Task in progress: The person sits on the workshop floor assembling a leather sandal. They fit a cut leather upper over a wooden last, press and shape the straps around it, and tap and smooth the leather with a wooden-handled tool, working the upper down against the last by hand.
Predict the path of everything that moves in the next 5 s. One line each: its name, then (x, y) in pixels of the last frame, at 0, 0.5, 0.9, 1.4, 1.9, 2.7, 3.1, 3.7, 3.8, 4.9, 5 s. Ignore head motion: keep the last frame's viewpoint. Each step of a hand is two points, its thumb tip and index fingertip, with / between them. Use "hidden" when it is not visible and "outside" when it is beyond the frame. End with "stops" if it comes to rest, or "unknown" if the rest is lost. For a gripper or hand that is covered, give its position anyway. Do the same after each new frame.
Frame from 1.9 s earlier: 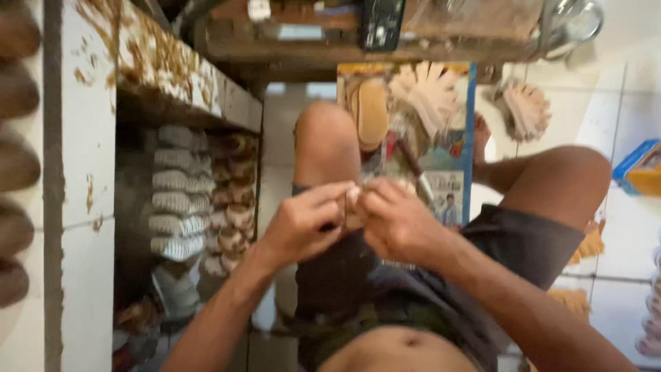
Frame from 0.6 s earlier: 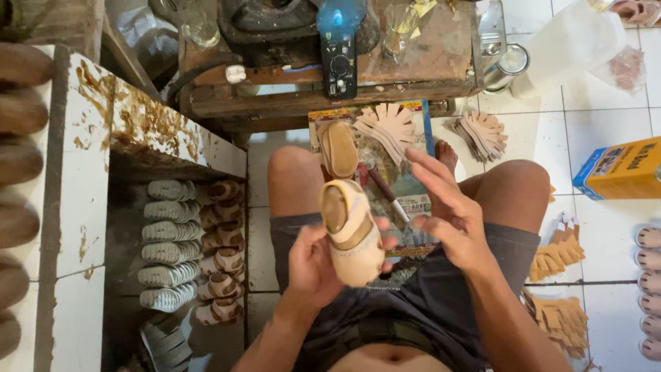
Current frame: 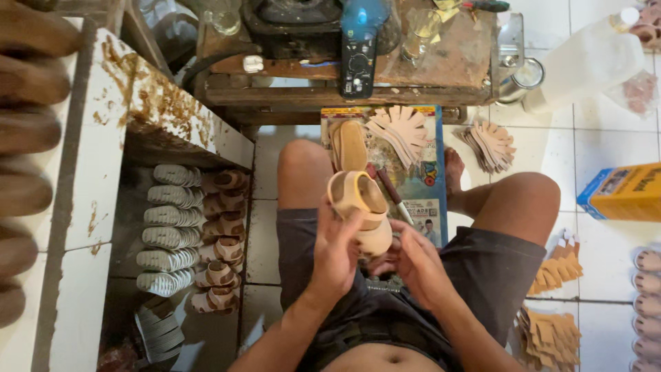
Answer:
beige leather sandal on wooden last: (360, 213) (403, 248) (407, 255) (376, 225) (364, 234) (311, 226) (325, 217) (317, 219) stops
left hand: (356, 214)/(354, 185) (404, 268)/(390, 228) (407, 274)/(392, 240) (383, 243)/(352, 198) (343, 247)/(315, 215) (315, 250)/(303, 237) (323, 243)/(311, 236) (317, 240)/(310, 219) (318, 236)/(309, 218) (321, 237)/(306, 226) (322, 238)/(304, 228)
right hand: (408, 235)/(383, 228) (407, 211)/(384, 214) (405, 214)/(386, 218) (414, 232)/(392, 217) (388, 229)/(378, 217) (319, 235)/(319, 217) (328, 230)/(326, 219) (325, 224)/(320, 199) (327, 217)/(318, 197) (328, 213)/(317, 202) (336, 223)/(319, 209)

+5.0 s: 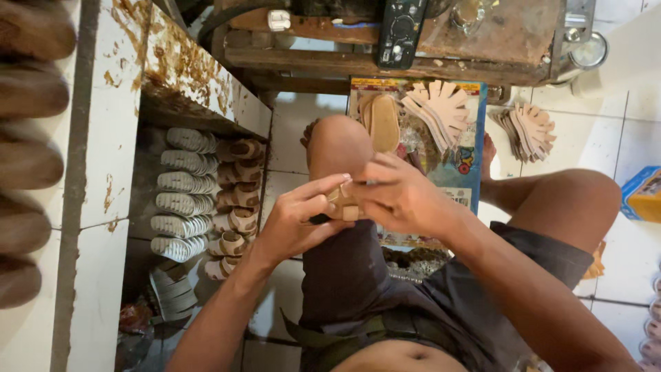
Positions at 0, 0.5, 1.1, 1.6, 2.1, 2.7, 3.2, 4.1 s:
beige leather sandal on wooden last: (346, 203) (359, 205) (394, 165) (396, 167) (364, 162) (345, 165) (354, 180) (361, 205)
left hand: (348, 224)/(330, 212) (346, 227)/(339, 214) (397, 212)/(364, 187) (389, 203)/(390, 156) (349, 162)/(357, 131) (336, 167)/(332, 133) (340, 179)/(351, 155) (365, 211)/(359, 184)
right hand: (365, 209)/(348, 193) (356, 200)/(348, 171) (413, 176)/(386, 160) (416, 198)/(395, 164) (391, 181)/(393, 136) (370, 160)/(366, 118) (372, 163)/(359, 145) (374, 214)/(373, 193)

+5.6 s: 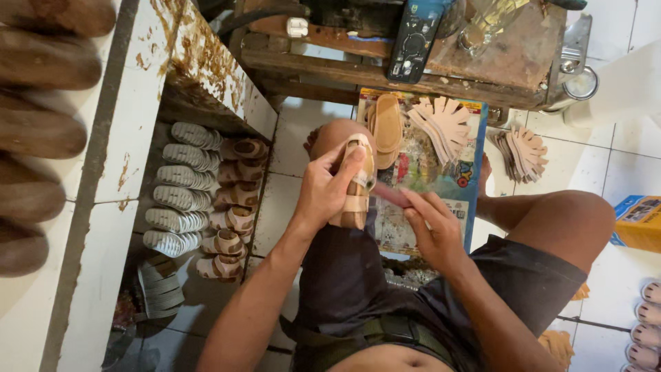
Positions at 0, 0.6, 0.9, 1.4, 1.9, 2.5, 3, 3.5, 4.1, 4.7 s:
beige leather sandal on wooden last: (354, 181) (359, 183) (361, 185) (357, 186) (358, 188) (352, 195) (352, 202) (355, 205) (361, 197) (371, 176)
maroon and white rod-shaped tool: (396, 197) (373, 209) (374, 205) (368, 180) (374, 184) (415, 176) (402, 190) (383, 194) (419, 180) (394, 192)
left hand: (360, 155)/(363, 148) (367, 160)/(366, 149) (368, 161)/(367, 147) (354, 155)/(366, 155) (357, 154)/(367, 155) (373, 203)/(368, 160) (373, 212)/(381, 177) (376, 214)/(385, 180) (381, 214)/(384, 171) (381, 204)/(391, 155)
right hand: (407, 209)/(403, 188) (385, 222)/(381, 202) (394, 221)/(389, 200) (388, 200)/(385, 177) (392, 199)/(389, 180) (420, 193)/(418, 169) (409, 201)/(409, 176) (400, 208)/(396, 188) (425, 190)/(424, 168) (408, 199)/(407, 177)

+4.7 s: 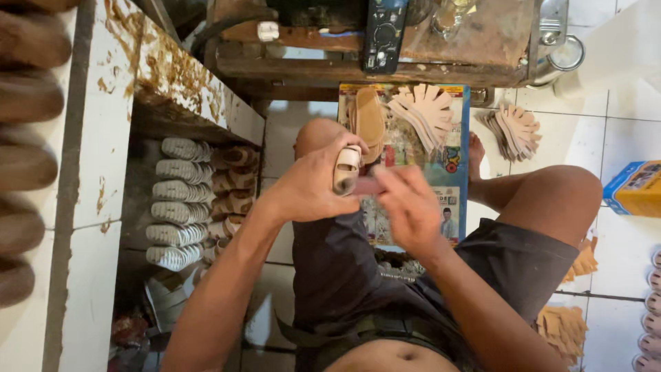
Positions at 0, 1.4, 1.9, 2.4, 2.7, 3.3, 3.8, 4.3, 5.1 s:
beige leather sandal on wooden last: (347, 173) (337, 185) (345, 193) (348, 189) (348, 187) (401, 185) (377, 202) (343, 194) (349, 194)
maroon and white rod-shaped tool: (371, 186) (384, 175) (373, 195) (371, 199) (384, 194) (418, 143) (423, 138) (423, 182) (391, 232)
left hand: (359, 200)/(364, 150) (351, 201)/(351, 154) (355, 207)/(361, 162) (361, 207)/(365, 161) (358, 203)/(362, 158) (411, 210)/(399, 157) (352, 186)/(382, 168) (321, 172)/(350, 160) (335, 169)/(351, 168)
right hand: (388, 191)/(383, 171) (391, 182)/(388, 157) (389, 202)/(385, 180) (378, 206)/(377, 185) (394, 206)/(392, 182) (386, 185)/(403, 158) (429, 154)/(418, 135) (436, 189)/(417, 180) (402, 233)/(403, 213)

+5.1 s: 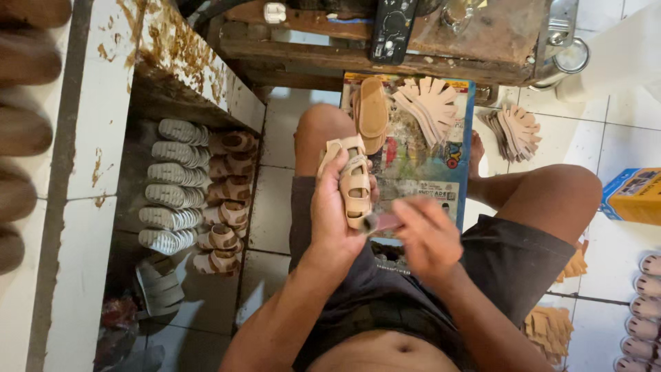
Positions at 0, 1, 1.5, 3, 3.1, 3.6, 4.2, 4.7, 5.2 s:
beige leather sandal on wooden last: (350, 182) (333, 172) (332, 168) (336, 173) stops
maroon and white rod-shaped tool: (390, 221) (421, 177) (380, 185) (386, 169) (367, 174) (384, 160) (352, 163) (361, 159) (371, 162)
left hand: (338, 156)/(353, 156) (315, 151)/(310, 128) (324, 138)/(313, 122) (333, 145)/(325, 124) (334, 144)/(325, 123) (334, 147)/(328, 126) (336, 149)/(327, 124) (337, 155)/(328, 128) (334, 149)/(328, 126)
right hand: (402, 223)/(404, 203) (425, 188)/(425, 166) (389, 194)/(382, 173) (397, 181)/(394, 157) (380, 185)/(373, 161) (396, 175)/(392, 149) (371, 177)/(369, 156) (374, 169)/(370, 148) (379, 170)/(375, 150)

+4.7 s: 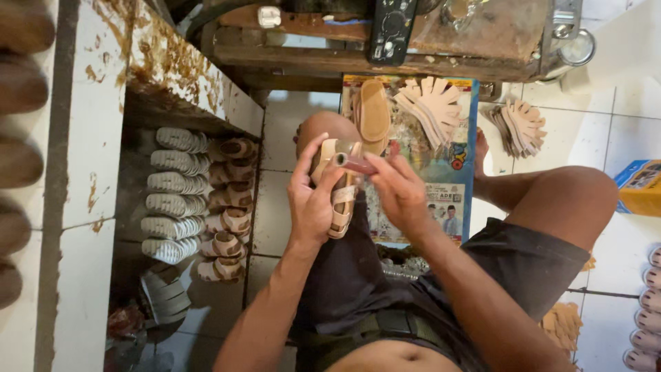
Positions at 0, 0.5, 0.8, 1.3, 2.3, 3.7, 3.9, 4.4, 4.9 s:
beige leather sandal on wooden last: (338, 187) (338, 187) (362, 213) (394, 209) (377, 217) (395, 225) (401, 257) (269, 271) (242, 238)
maroon and white rod-shaped tool: (362, 166) (373, 169) (410, 181) (455, 261) (449, 189) (439, 234) (442, 233) (397, 216) (432, 202)
left hand: (338, 164)/(327, 136) (334, 158)/(327, 133) (382, 207)/(368, 152) (318, 152)/(392, 146) (338, 194)/(394, 180) (370, 195)/(368, 171) (386, 288)/(376, 235) (266, 298)/(266, 244) (239, 250)/(235, 225)
right hand: (376, 175)/(372, 154) (381, 177)/(376, 156) (394, 198)/(388, 201) (409, 238)/(429, 197) (426, 201)/(414, 196) (417, 255)/(405, 250) (426, 260)/(415, 257) (390, 231)/(380, 245) (419, 208)/(408, 222)

